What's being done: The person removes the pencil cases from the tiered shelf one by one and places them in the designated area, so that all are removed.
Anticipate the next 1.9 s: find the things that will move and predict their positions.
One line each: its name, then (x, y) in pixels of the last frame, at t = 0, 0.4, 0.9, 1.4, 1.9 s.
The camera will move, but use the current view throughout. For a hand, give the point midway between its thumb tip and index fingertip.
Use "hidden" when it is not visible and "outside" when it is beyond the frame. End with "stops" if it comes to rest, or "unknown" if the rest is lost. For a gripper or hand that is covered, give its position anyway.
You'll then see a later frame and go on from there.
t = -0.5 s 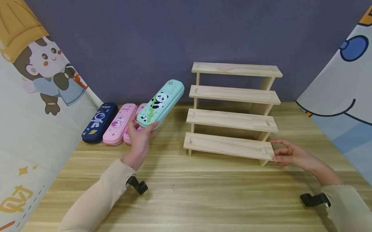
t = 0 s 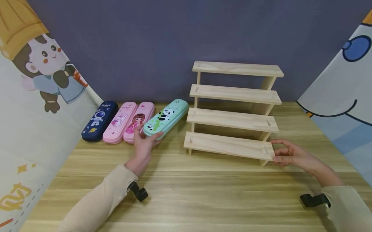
mint green panda pencil case: (166, 119) (166, 123) (163, 127) (161, 124) (160, 123)
left hand: (153, 129) (155, 134) (153, 139) (154, 137) (153, 135)

